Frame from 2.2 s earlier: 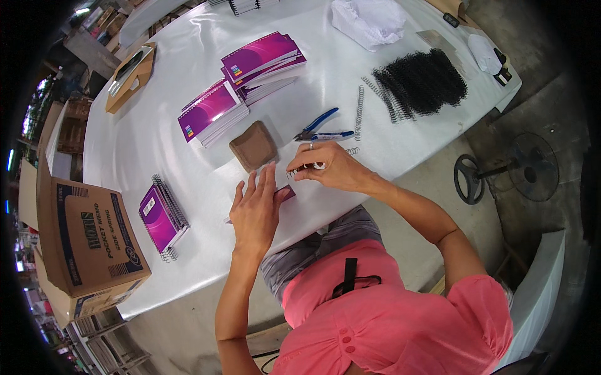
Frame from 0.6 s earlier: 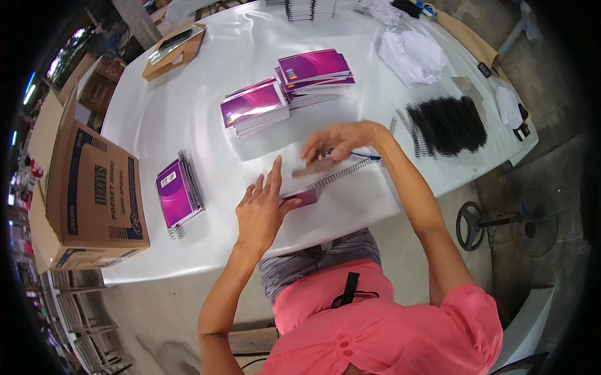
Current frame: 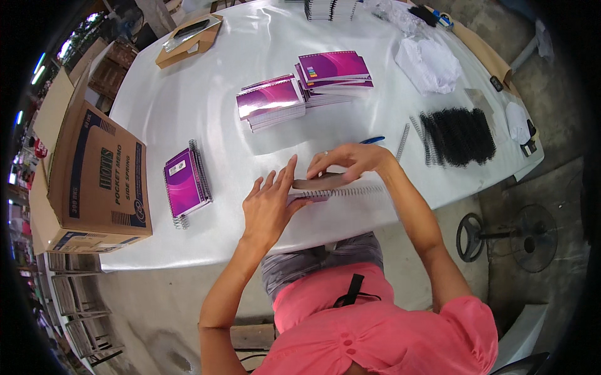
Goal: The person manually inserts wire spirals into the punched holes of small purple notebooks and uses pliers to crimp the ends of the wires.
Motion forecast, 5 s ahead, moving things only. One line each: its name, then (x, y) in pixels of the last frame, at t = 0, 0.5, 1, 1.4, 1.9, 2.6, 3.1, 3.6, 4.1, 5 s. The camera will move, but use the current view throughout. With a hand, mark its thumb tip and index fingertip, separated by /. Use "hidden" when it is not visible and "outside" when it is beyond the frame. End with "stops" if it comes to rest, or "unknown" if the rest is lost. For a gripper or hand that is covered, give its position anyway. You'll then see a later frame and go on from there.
brown rubber pad: (321, 182) (319, 175) (292, 184) (288, 167) (299, 153) stops
blue-handled pliers: (372, 142) (372, 142) (372, 142) (372, 142) (372, 142) (331, 197) (314, 197) (361, 132) (374, 138) (374, 138)
small purple notebook: (305, 197) (301, 197) (298, 197) (297, 196) (291, 203) (288, 164) (278, 163) (181, 181) stops
small purple notebook: (268, 97) (268, 97) (268, 97) (268, 97) (268, 97) (268, 97) (268, 97) (268, 97) (277, 103) (305, 197)
black wire spiral: (340, 192) (326, 190) (311, 190) (304, 188) (285, 198) (300, 171) (292, 164) hidden hidden hidden
left hand: (309, 205)/(294, 155) (297, 206)/(269, 151) (296, 201)/(251, 157) (290, 197)/(255, 159) (282, 206)/(280, 184) (296, 194)/(291, 167) (271, 195)/(277, 163) (248, 155)/(223, 116) (264, 124)/(266, 99) (309, 197)/(302, 161)
right hand: (340, 189)/(309, 181) (334, 179)/(303, 176) (309, 185)/(286, 178) (300, 182)/(286, 169) (301, 196)/(300, 191) (324, 211)/(321, 188) (327, 197)/(322, 195) (358, 142)/(360, 127) (326, 156)/(323, 149) (315, 198)/(312, 186)

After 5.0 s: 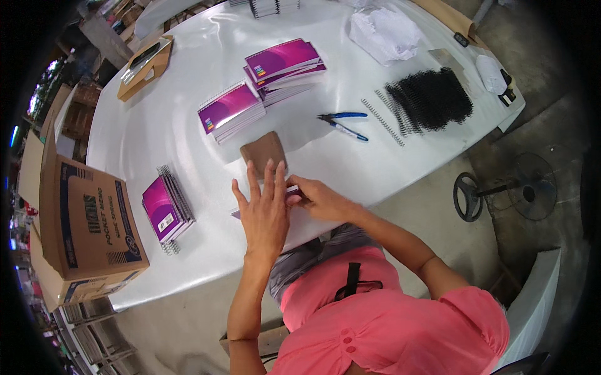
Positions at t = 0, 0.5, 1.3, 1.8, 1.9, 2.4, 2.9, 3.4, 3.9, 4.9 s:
brown rubber pad: (264, 153) (264, 153) (264, 153) (261, 156) (274, 151) (291, 180) (283, 180) (278, 172) (270, 178) (265, 149)
small purple notebook: (285, 195) (287, 200) (287, 201) (283, 202) (283, 201) (284, 199) (280, 197) (278, 192) (275, 196) (270, 195)
black wire spiral: (382, 122) (366, 139) (334, 172) (324, 183) (323, 178) (323, 191) (307, 193) (287, 179) (275, 189) (259, 189)
left hand: (289, 194)/(272, 161) (288, 195)/(281, 165) (291, 197)/(287, 166) (295, 207)/(288, 165) (288, 205)/(267, 158) (291, 203)/(262, 155) (286, 203)/(258, 155) (273, 202)/(243, 157) (272, 201)/(220, 170) (253, 206)/(252, 181)
right hand: (297, 193)/(291, 182) (358, 110)/(358, 102) (313, 187)/(313, 181) (278, 168)/(268, 151) (285, 167)/(273, 151) (310, 183)/(282, 179) (309, 183)/(277, 177) (290, 175)/(265, 174) (279, 178)/(256, 179) (282, 170)/(276, 157)

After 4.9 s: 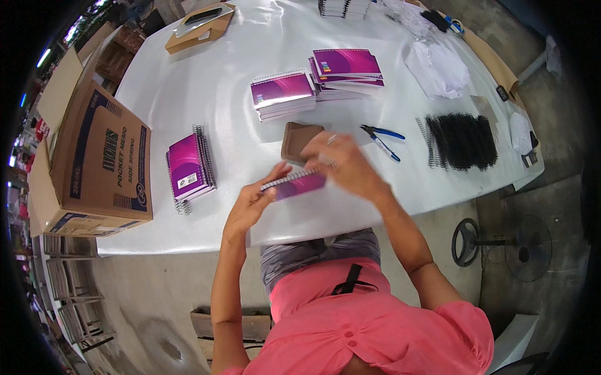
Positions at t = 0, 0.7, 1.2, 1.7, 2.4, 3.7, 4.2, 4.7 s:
blue-handled pliers: (380, 138) (330, 192) (336, 175) (368, 144) stops
small purple notebook: (295, 185) (293, 155) (288, 153) (185, 144) (181, 165) stops
small purple notebook: (282, 89) (282, 89) (282, 89) (282, 89) (279, 90) (304, 187) (321, 186) (316, 186)
black wire spiral: (300, 174) (308, 162) (291, 158) hidden hidden hidden hidden hidden
left hand: (280, 190)/(284, 166) (305, 182)/(297, 153) (282, 178)/(269, 147) (146, 152)/(147, 136) (225, 149)/(210, 127) (313, 186)/(269, 134) (322, 187)/(319, 157) (318, 185)/(315, 157)
right hand: (317, 164)/(314, 151) (327, 205)/(328, 182) (336, 179)/(332, 173) (187, 171)/(176, 152) (289, 105)/(276, 91) (307, 194)/(311, 180) (419, 126)/(424, 124) (336, 175)/(330, 165)

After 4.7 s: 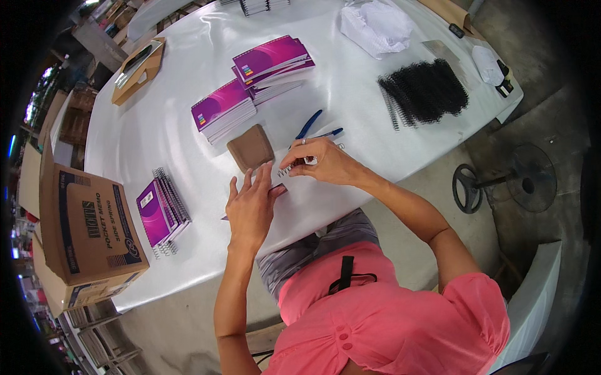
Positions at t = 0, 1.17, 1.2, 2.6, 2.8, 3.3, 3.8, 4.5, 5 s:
brown rubber pad: (251, 148) (251, 148) (251, 148) (246, 153) (264, 151) (275, 176) (257, 190) (238, 203) (226, 207)
small purple notebook: (272, 193) (271, 193) (270, 193) (272, 205) (270, 202) (265, 199) (262, 200) (255, 204) (259, 205)
black wire spiral: (308, 160) (288, 178) (287, 177) (316, 186) (316, 180) (300, 181) (292, 183) (279, 192) (266, 197)
left hand: (279, 190)/(268, 163) (278, 189)/(268, 160) (279, 189)/(268, 160) (284, 211)/(264, 163) (278, 206)/(240, 157) (276, 203)/(238, 152) (269, 207)/(232, 156) (261, 208)/(208, 179) (259, 209)/(204, 182)
right hand: (292, 175)/(283, 166) (297, 180)/(290, 174) (298, 180)/(291, 175) (265, 168)/(251, 146) (278, 166)/(262, 152) (291, 183)/(264, 182) (278, 183)/(251, 182) (264, 195)/(241, 194) (253, 199)/(237, 194)

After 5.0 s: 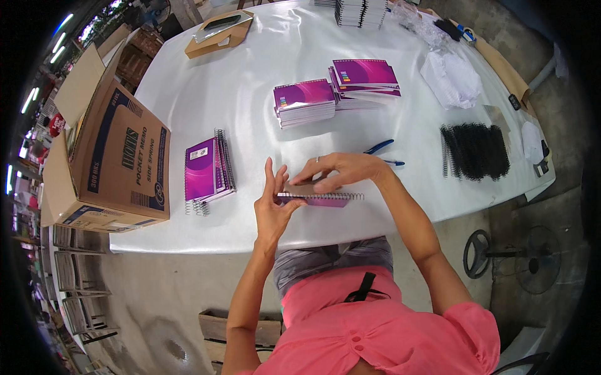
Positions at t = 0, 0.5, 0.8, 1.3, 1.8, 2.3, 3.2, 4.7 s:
brown rubber pad: (306, 187) (307, 154) (307, 154) (307, 154) (307, 154) (309, 142) (329, 138) (329, 138)
blue-handled pliers: (381, 154) (381, 154) (376, 159) (346, 196) (373, 152) (393, 152) stops
small purple notebook: (314, 200) (305, 186) (307, 164) (307, 163) (206, 149) (199, 170) stops
small purple notebook: (303, 95) (303, 95) (303, 95) (303, 95) (303, 95) (305, 93) (310, 194) (330, 195)
black wire spiral: (321, 195) (309, 179) (317, 168) (321, 167) (220, 146) hidden hidden hidden
left hand: (310, 203)/(266, 159) (292, 196)/(288, 173) (309, 184)/(308, 159) (309, 190)/(312, 158) (222, 175)/(215, 144) (305, 114)/(298, 82) (308, 193)/(264, 163) (334, 195)/(334, 166)
right hand: (316, 191)/(296, 182) (331, 168)/(326, 154) (373, 173)/(373, 154) (336, 209)/(335, 192) (373, 160)/(375, 149) (307, 169)/(301, 151) (322, 197)/(325, 185) (350, 192)/(344, 185)

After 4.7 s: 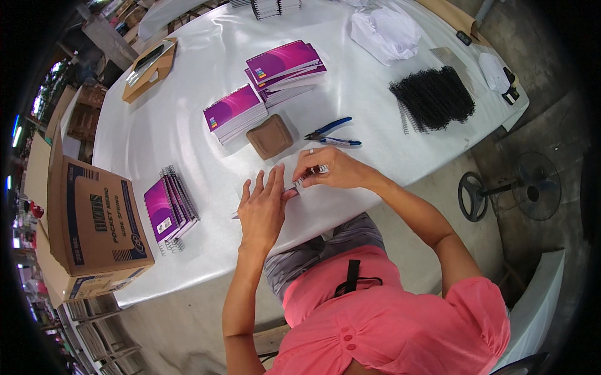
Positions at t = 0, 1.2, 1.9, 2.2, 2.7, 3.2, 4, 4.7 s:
brown rubber pad: (269, 137) (294, 182) (286, 176) (275, 177) (260, 176) (255, 167) (256, 148) (256, 148)
small purple notebook: (285, 195) (279, 197) (278, 192) (278, 192) (273, 195) (271, 195) (255, 202) (279, 171)
black wire spiral: (316, 171) (326, 180) (314, 177) (298, 181) (282, 186) (277, 187) (252, 199) (286, 168)
left hand: (289, 193)/(279, 165) (287, 204)/(262, 159) (283, 197)/(260, 154) (280, 200)/(253, 155) (273, 201)/(228, 158) (260, 197)/(235, 166) (255, 203)/(255, 184) (283, 189)/(267, 163)
right hand: (302, 186)/(295, 180) (302, 185)/(283, 179) (296, 181)/(277, 176) (288, 181)/(267, 176) (271, 178)/(250, 177) (271, 176)/(254, 158) (253, 209)/(246, 194) (333, 154)/(327, 134)

